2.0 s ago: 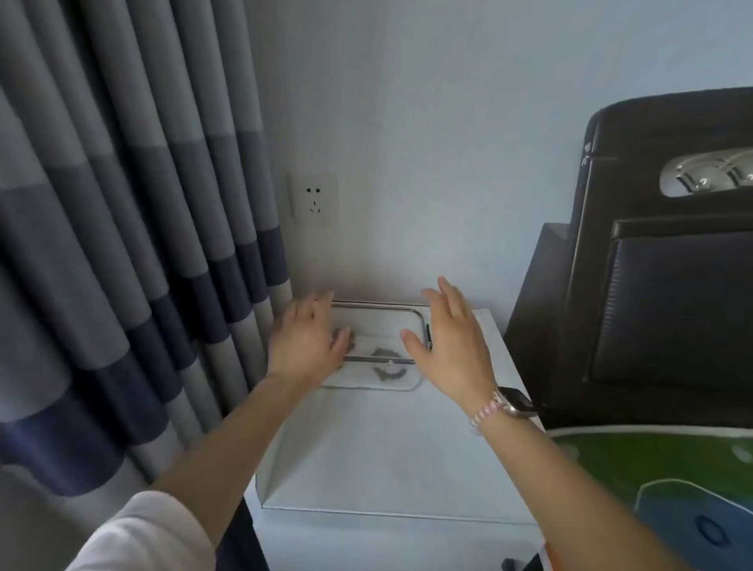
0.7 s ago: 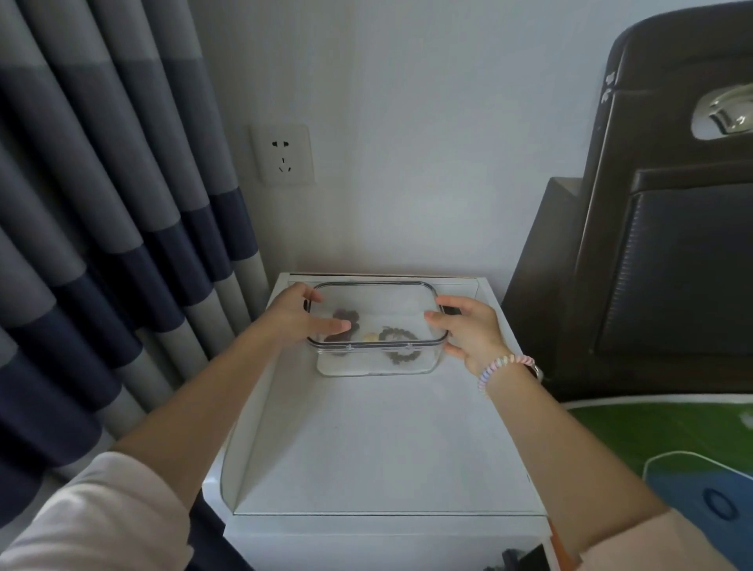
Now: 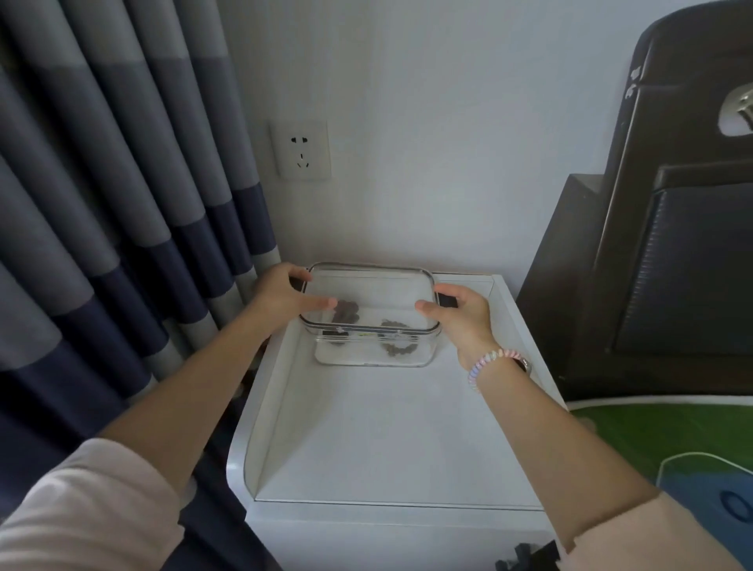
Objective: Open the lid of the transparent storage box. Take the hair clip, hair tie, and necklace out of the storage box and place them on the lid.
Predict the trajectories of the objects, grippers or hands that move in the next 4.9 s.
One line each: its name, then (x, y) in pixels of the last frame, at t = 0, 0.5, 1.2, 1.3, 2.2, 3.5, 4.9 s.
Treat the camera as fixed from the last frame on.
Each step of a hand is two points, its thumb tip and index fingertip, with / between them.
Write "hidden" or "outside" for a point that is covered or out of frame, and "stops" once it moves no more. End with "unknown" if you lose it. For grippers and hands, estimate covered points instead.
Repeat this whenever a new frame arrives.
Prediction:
transparent box lid with dark rim: (369, 298) (395, 312) (403, 429) (395, 432) (383, 434) stops
brown bone-shaped hair clip: (341, 319) (341, 319) (341, 319) (341, 319) (341, 319) (350, 422) (337, 422)
brown beaded hair tie: (397, 337) (397, 337) (397, 337) (397, 337) (397, 337) (397, 337) (388, 315)
left hand: (336, 303)/(311, 279) (304, 310)/(311, 301) (335, 447)/(326, 406) (348, 453)/(333, 404) (349, 309)/(332, 292) (342, 458)/(359, 394) (380, 324)/(368, 314)
right hand: (416, 303)/(433, 286) (464, 312)/(472, 303) (456, 422)/(458, 428) (437, 457)/(446, 420) (389, 300)/(405, 282) (358, 409)/(378, 425) (385, 308)/(390, 303)

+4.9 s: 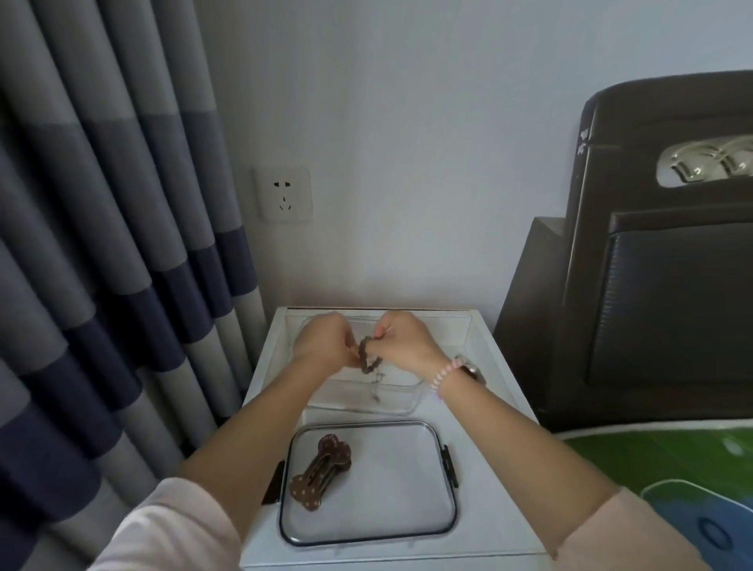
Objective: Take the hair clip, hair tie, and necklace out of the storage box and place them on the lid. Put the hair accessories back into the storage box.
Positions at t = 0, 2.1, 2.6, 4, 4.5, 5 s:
brown beaded hair tie: (371, 354) (396, 479) stops
thin silver necklace: (378, 386) hidden (387, 338) (376, 435) (384, 440) (384, 440)
left hand: (363, 364)/(351, 353) (367, 356)/(366, 358) (368, 334)/(365, 330) (348, 430)/(342, 422) (391, 552)/(380, 439) (314, 485)/(286, 453)
right hand: (368, 347)/(373, 342) (379, 360)/(380, 372) (402, 342)/(395, 333) (405, 443)/(403, 428) (397, 511)/(424, 442) (320, 461)/(345, 442)

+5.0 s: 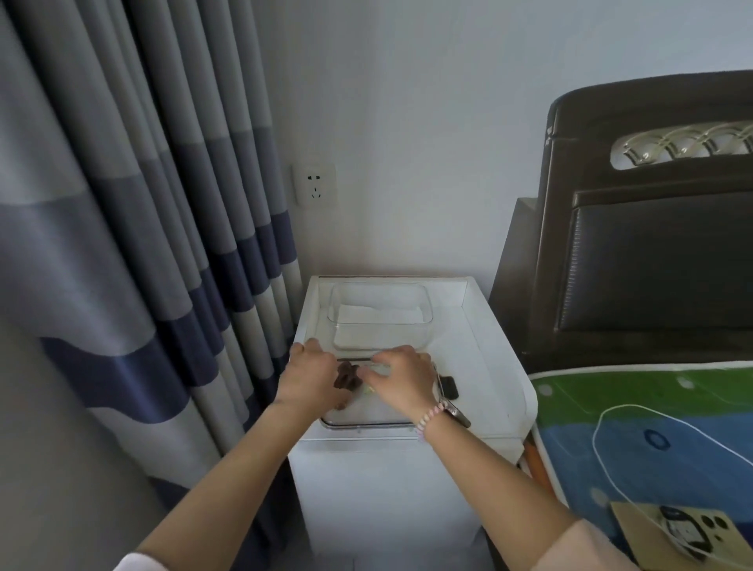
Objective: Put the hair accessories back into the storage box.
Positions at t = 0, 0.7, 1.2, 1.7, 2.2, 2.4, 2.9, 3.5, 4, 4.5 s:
brown bone-shaped hair clip: (346, 377) (371, 289) (371, 313) stops
brown beaded hair tie: (407, 390) (407, 390) (407, 390) (407, 390) (407, 394) (407, 392) (395, 308) (381, 338) stops
left hand: (348, 390)/(327, 372) (376, 312)/(369, 293) (358, 322)/(353, 312) (383, 315)/(376, 288) (395, 379)/(390, 375) (392, 379)/(389, 375) (382, 305)/(375, 304) (379, 317)/(370, 313) (385, 397)/(374, 374) (384, 395)/(373, 384)
right hand: (353, 370)/(369, 364) (387, 287)/(393, 289) (377, 304)/(391, 310) (398, 315)/(401, 300) (417, 387)/(418, 390) (416, 387)/(417, 387) (407, 304)/(404, 303) (397, 318)/(397, 313) (406, 371)/(405, 364) (405, 367)/(408, 366)

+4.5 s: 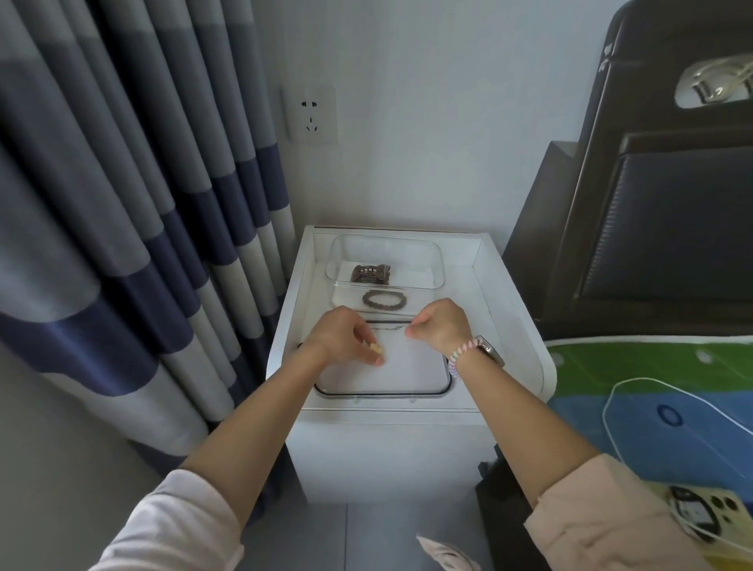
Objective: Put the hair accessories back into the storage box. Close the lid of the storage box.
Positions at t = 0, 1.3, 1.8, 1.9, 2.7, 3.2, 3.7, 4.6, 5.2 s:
transparent box lid with dark rim: (382, 358) (382, 358) (382, 358) (382, 358) (386, 386) (406, 381) (386, 246) (391, 261) (401, 262)
small yellow hair clip: (375, 348) hidden (471, 306) stops
thin silver necklace: (391, 328) (482, 369) (477, 377) (478, 375) (489, 357) stops
left hand: (385, 363)/(372, 350) (479, 299)/(479, 289) (468, 310)/(472, 289) (475, 296)/(482, 273) (330, 429)/(351, 356) (327, 395)/(356, 375) (328, 232)/(322, 244) (339, 252)/(326, 247) (349, 253)/(343, 265)
right hand: (409, 332)/(412, 331) (482, 339)/(472, 322) (480, 351)/(473, 341) (477, 353)/(473, 329) (429, 435)/(419, 368) (469, 396)/(452, 379) (444, 250)/(466, 265) (442, 259)/(457, 262) (456, 262)/(462, 283)

